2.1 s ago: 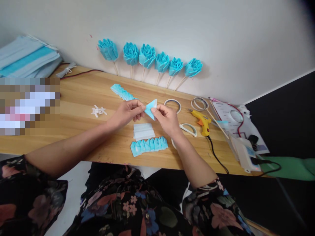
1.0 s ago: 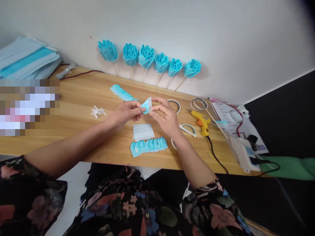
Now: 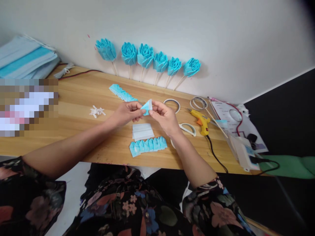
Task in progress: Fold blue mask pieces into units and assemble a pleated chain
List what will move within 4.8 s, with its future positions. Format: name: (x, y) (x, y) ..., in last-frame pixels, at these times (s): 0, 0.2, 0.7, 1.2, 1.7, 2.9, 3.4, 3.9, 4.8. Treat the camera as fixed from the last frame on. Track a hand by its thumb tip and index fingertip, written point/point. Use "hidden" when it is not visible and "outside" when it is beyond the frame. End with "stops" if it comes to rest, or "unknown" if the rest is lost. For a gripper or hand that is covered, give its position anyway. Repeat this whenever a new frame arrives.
folded blue mask piece: (147, 107) (147, 107) (146, 111) (146, 113) (145, 115) (144, 111) (145, 112) (145, 111) (142, 109)
right hand: (148, 112)/(147, 102) (147, 112)/(146, 102) (151, 108)/(146, 104) (146, 112)/(148, 112) (148, 111)/(146, 112) (153, 104)/(148, 109) (148, 111)/(149, 114) (149, 110)/(150, 114) (172, 93)/(168, 95)

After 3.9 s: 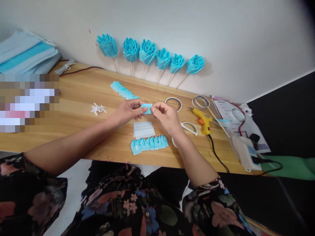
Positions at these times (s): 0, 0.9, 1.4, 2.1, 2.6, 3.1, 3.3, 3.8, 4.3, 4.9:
right hand: (150, 108)/(151, 112) (175, 91)/(170, 93) unknown

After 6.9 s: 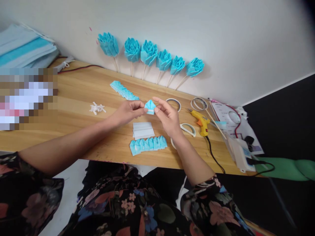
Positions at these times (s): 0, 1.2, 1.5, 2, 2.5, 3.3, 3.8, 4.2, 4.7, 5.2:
right hand: (154, 109)/(151, 98) (169, 116)/(166, 117) (166, 114)/(163, 116) (166, 117)/(163, 119) (170, 111)/(167, 111) (162, 109)/(157, 112) (158, 111)/(154, 113) (156, 112)/(152, 111) (162, 106)/(158, 98) (150, 109)/(147, 97)

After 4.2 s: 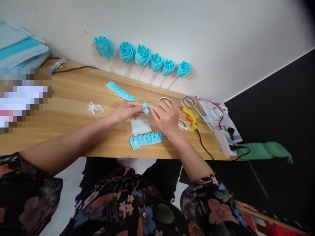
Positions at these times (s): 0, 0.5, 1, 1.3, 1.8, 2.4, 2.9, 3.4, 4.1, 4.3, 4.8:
left hand: (145, 108)/(144, 114) (147, 106)/(145, 111) (146, 106)/(142, 109) (146, 107)/(141, 110) (148, 111)/(142, 113) (145, 107)/(141, 111) (146, 106)/(141, 108) (148, 107)/(141, 111) (145, 108)/(139, 111) (146, 110)/(140, 112) (147, 111)/(141, 113)
right hand: (152, 108)/(148, 108) (158, 103)/(153, 96) (146, 106)/(143, 96) (147, 100)/(144, 93) (147, 103)/(145, 94) (156, 97)/(147, 96) (146, 107)/(151, 112) (146, 105)/(150, 110) (148, 104)/(147, 107) (146, 104)/(147, 109) (149, 101)/(149, 111)

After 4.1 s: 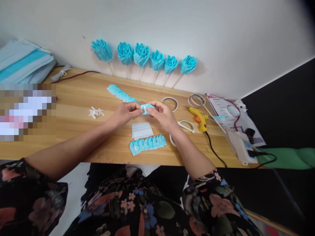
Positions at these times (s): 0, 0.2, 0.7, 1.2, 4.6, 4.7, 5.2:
folded blue mask piece: (147, 109) (147, 111) (148, 113) (145, 106) (145, 104) (145, 102) (148, 101)
left hand: (145, 112)/(139, 114) (145, 113)/(140, 115) (146, 115)/(140, 117) (143, 109)/(137, 112) (155, 174)/(159, 173) (149, 181)/(155, 182) (138, 98)/(138, 96)
right hand: (147, 107)/(147, 110) (145, 107)/(147, 112) (148, 104)/(149, 114) (148, 104)/(150, 111) (150, 104)/(152, 111) (151, 102)/(154, 111) (153, 101)/(155, 111)

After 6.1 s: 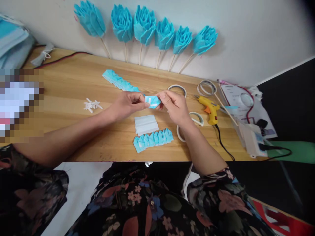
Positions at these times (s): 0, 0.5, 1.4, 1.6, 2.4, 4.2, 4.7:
folded blue mask piece: (153, 102) (149, 99) (166, 82) (171, 77) (150, 96) hidden hidden
left hand: (151, 106)/(141, 108) (149, 102)/(140, 107) (144, 88)/(146, 90) (136, 77)/(140, 79) (147, 99)/(140, 105) unknown
right hand: (160, 93)/(155, 102) (155, 97)/(157, 106) (175, 80)/(169, 91) (178, 77)/(172, 89) (155, 95)/(156, 105) unknown

